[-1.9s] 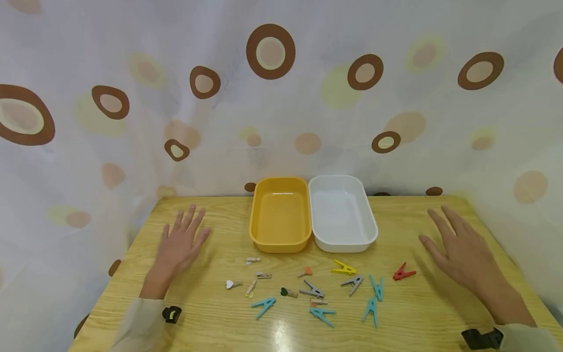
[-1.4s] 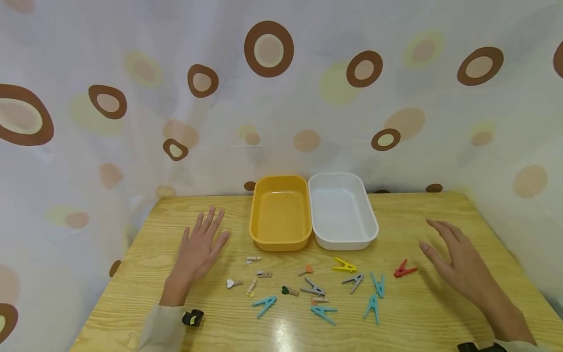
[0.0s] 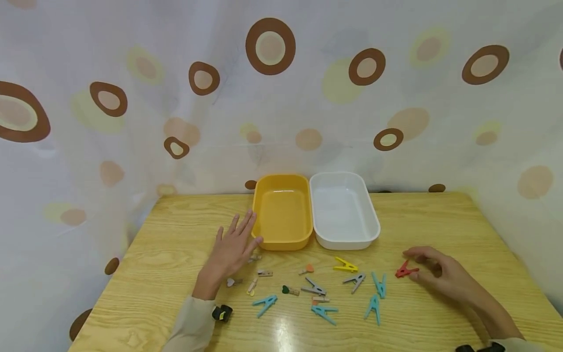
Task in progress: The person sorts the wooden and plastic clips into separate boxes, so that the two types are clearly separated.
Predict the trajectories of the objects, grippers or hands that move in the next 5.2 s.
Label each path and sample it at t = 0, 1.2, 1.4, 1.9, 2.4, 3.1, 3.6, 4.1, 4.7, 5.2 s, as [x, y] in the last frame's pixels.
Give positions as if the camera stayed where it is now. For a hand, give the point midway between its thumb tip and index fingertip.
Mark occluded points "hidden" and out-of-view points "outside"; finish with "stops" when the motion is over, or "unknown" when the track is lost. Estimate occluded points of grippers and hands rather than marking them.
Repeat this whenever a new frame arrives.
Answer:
red plastic clip: [406, 271] [402, 270] [401, 270] [401, 260] [398, 249] [381, 230] [361, 216] [335, 210] [311, 206] [295, 204]
right hand: [408, 259] [409, 262] [409, 261] [410, 256] [407, 245] [392, 227] [374, 215] [348, 209] [324, 206] [308, 203]

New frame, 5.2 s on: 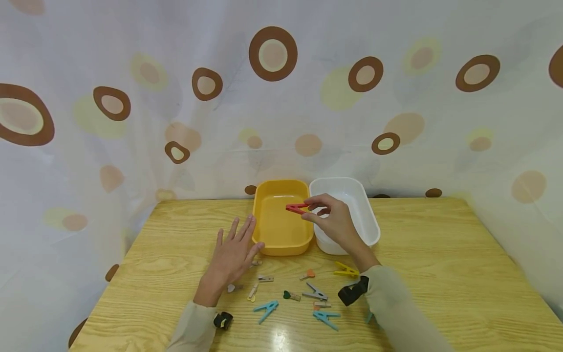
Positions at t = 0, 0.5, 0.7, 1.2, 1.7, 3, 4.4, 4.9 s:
red plastic clip: [296, 208] [283, 212] [280, 214] [272, 218] [271, 220] [274, 230] stops
right hand: [309, 207] [295, 210] [292, 213] [285, 216] [283, 218] [291, 214] [341, 242] [356, 253]

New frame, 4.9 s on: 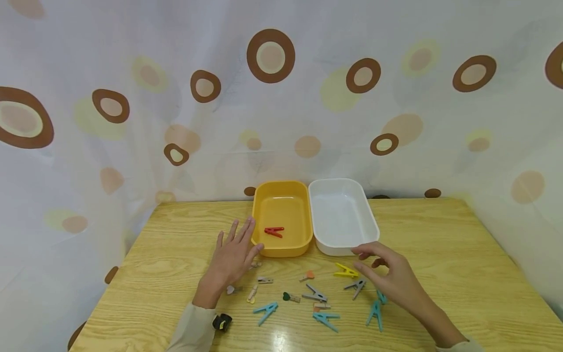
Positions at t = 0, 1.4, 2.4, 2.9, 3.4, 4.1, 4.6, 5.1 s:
light blue plastic clip: [381, 295] [381, 295] [377, 285] [364, 270] [346, 255] [317, 236] [299, 227] [286, 217]
right hand: [355, 254] [383, 283] [379, 279] [368, 267] [352, 253] [324, 234] [306, 224] [293, 215]

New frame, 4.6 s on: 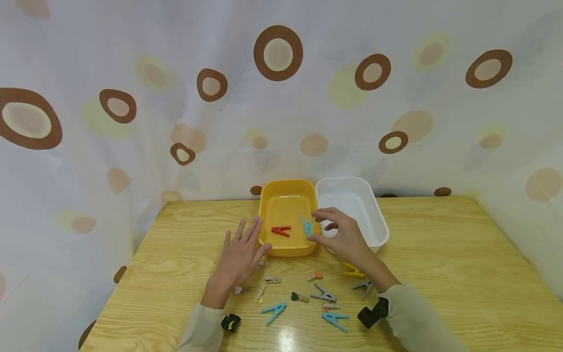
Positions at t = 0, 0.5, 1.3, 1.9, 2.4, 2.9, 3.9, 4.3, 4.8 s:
light blue plastic clip: [308, 227] [294, 217] [276, 209] [273, 206] [274, 219] stops
right hand: [314, 224] [300, 215] [285, 205] [281, 204] [280, 205] [283, 206] [310, 218] [327, 227] [351, 247]

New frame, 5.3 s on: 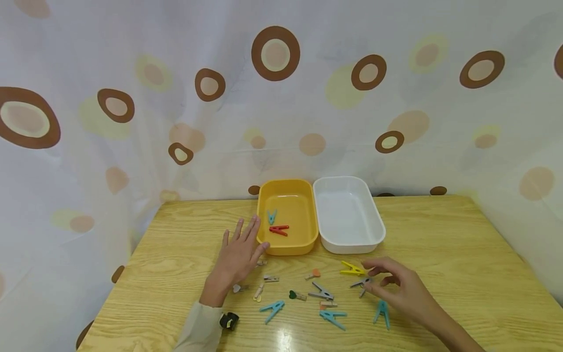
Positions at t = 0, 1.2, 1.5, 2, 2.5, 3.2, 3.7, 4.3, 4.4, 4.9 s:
light blue plastic clip: [383, 312] [383, 312] [383, 311] [377, 304] [362, 280] [331, 247] [311, 224] [293, 208] [291, 207] [284, 199]
right hand: [365, 269] [384, 305] [383, 306] [379, 299] [365, 277] [335, 246] [316, 226] [299, 210] [297, 208] [291, 199]

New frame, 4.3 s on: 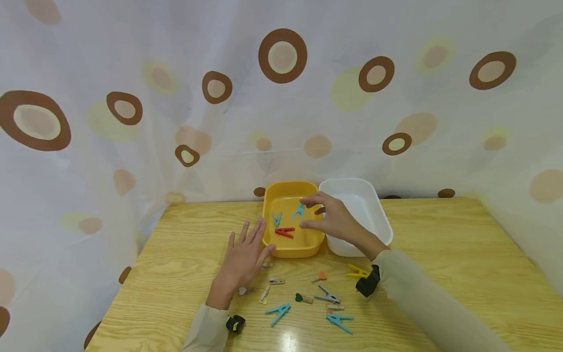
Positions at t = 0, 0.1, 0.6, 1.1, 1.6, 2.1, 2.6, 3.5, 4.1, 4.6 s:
light blue plastic clip: [300, 210] [297, 209] [291, 201] [287, 198] [284, 200] [281, 202] [283, 209] stops
right hand: [305, 212] [303, 211] [297, 201] [294, 198] [291, 201] [288, 201] [290, 201] [303, 204] [324, 218] [339, 235]

